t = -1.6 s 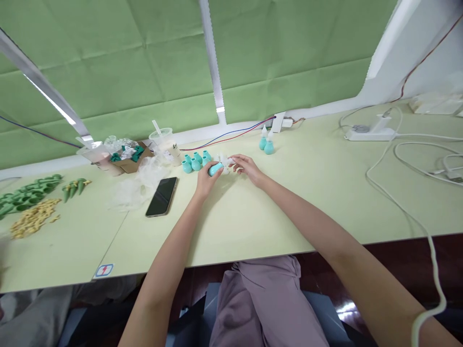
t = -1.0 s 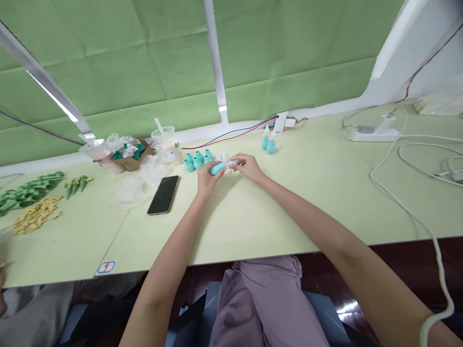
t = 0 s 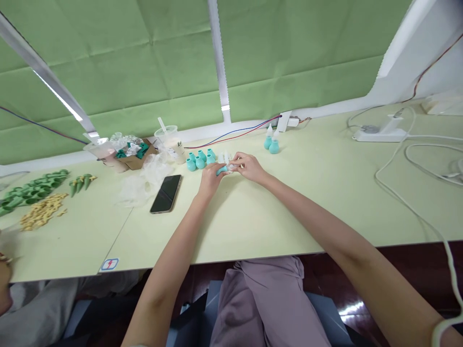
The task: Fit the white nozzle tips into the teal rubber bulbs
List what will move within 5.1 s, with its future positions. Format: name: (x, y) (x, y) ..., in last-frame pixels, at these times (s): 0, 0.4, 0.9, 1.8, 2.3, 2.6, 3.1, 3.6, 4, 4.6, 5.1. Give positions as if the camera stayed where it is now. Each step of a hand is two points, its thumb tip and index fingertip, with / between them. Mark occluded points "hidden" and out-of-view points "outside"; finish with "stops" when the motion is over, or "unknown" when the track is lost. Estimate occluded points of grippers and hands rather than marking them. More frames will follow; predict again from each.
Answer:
teal rubber bulb: (221, 170) (222, 171) (223, 163) (262, 147) (258, 155) (257, 155) stops
white nozzle tip: (232, 168) (232, 168) (225, 151) (268, 135) (265, 143) (264, 143) (255, 144) (258, 144) (258, 142) (259, 144) (252, 146)
left hand: (229, 171)/(228, 165) (231, 170)/(230, 165) (218, 161)/(216, 151) (205, 160)/(201, 152) (210, 164)/(207, 157) (210, 164)/(208, 158) (211, 164)/(210, 159) (213, 165)/(211, 160) (214, 166)/(213, 161) (216, 167)/(215, 163) (218, 168)/(217, 164)
right hand: (231, 168)/(227, 167) (230, 169)/(226, 166) (220, 169)/(221, 158) (256, 147)/(260, 145) (255, 151)/(257, 151) (255, 155)/(256, 148) (247, 161)/(247, 156) (249, 158)/(249, 155) (249, 155)/(251, 156) (252, 157)/(253, 156) (248, 156)/(251, 159)

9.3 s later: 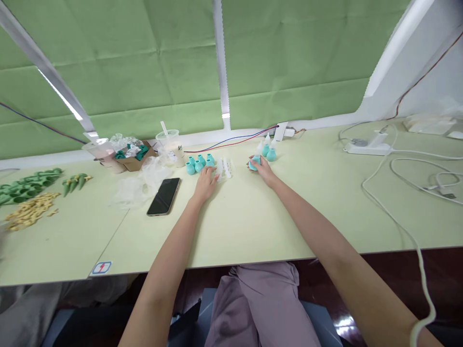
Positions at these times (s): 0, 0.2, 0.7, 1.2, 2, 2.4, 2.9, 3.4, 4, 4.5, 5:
teal rubber bulb: (255, 163) (256, 161) (251, 162) (251, 164) (255, 163) (256, 162) (258, 160) (283, 151) (282, 156) (279, 159) (278, 159)
white nozzle tip: (259, 151) (261, 151) (257, 152) (257, 153) (260, 151) (259, 149) (260, 147) (289, 141) (286, 145) (282, 148) (281, 147)
right hand: (249, 160)/(251, 158) (249, 164)/(252, 155) (245, 169)/(247, 160) (245, 171)/(247, 162) (249, 162)/(251, 159) (248, 164)/(251, 159) (250, 163)/(253, 158) (277, 152)/(284, 147) (281, 158)/(285, 151) (278, 163)/(281, 155) (276, 153)/(294, 142)

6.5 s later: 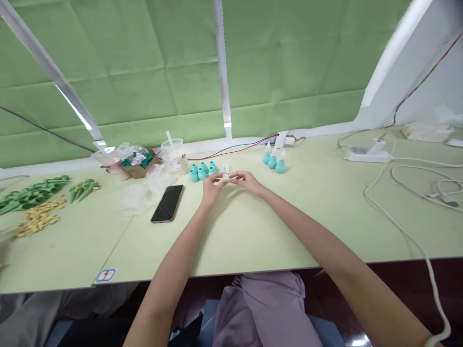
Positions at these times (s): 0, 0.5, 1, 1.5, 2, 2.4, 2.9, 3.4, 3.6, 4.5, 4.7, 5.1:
white nozzle tip: (225, 177) (222, 182) (226, 184) (235, 188) (237, 189) (240, 191) (238, 191) (237, 190) (237, 188) (239, 190) stops
left hand: (229, 178)/(227, 175) (229, 181)/(228, 178) (232, 184)/(231, 181) (238, 190)/(237, 186) (239, 191)/(239, 188) (238, 191)/(239, 191) (237, 190)/(236, 193) (236, 189)/(239, 190) (237, 188)/(238, 188) (237, 189)/(238, 190) (239, 189)/(238, 191) (240, 189)/(238, 193)
right hand: (231, 180)/(230, 179) (233, 176)/(232, 177) (235, 172)/(235, 174) (238, 183)/(238, 185) (240, 188)/(240, 187) (242, 192)/(239, 187) (241, 192)/(240, 187) (239, 189)/(241, 187) (240, 187)/(240, 185) (240, 190)/(242, 187) stops

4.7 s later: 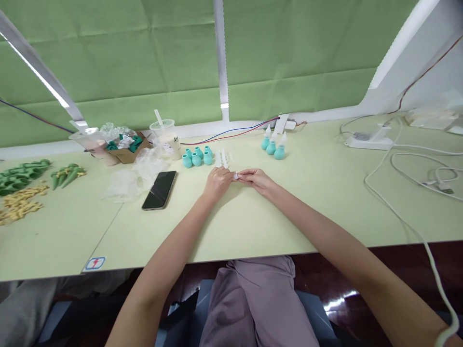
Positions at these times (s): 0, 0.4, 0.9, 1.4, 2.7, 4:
white nozzle tip: (235, 176) (237, 178) (237, 179) (235, 173) (213, 170) (229, 172)
left hand: (235, 175)/(234, 177) (236, 176)/(233, 180) (235, 177)/(233, 181) (235, 174)/(235, 173) (217, 172)/(214, 165) (232, 176)/(228, 171)
right hand: (236, 177)/(239, 174) (237, 179)/(241, 174) (236, 180)/(241, 176) (236, 174)/(239, 169) (251, 160)/(249, 154) (233, 170)/(233, 171)

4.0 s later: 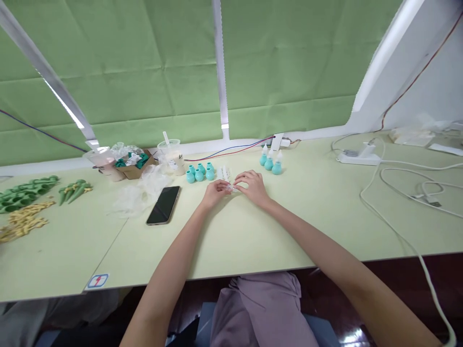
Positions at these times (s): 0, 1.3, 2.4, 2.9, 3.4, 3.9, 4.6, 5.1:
left hand: (234, 190)/(230, 185) (234, 186)/(234, 183) (233, 186)/(237, 183) (233, 185)/(237, 182) (233, 184)/(236, 181) (236, 183)/(232, 173) (233, 180)/(233, 175) (230, 182)/(232, 178)
right hand: (235, 185)/(235, 185) (233, 187)/(231, 183) (236, 186)/(232, 186) (237, 185)/(232, 184) (237, 183)/(231, 184) (237, 180)/(233, 179) (240, 177)/(235, 175) (251, 182)/(247, 180)

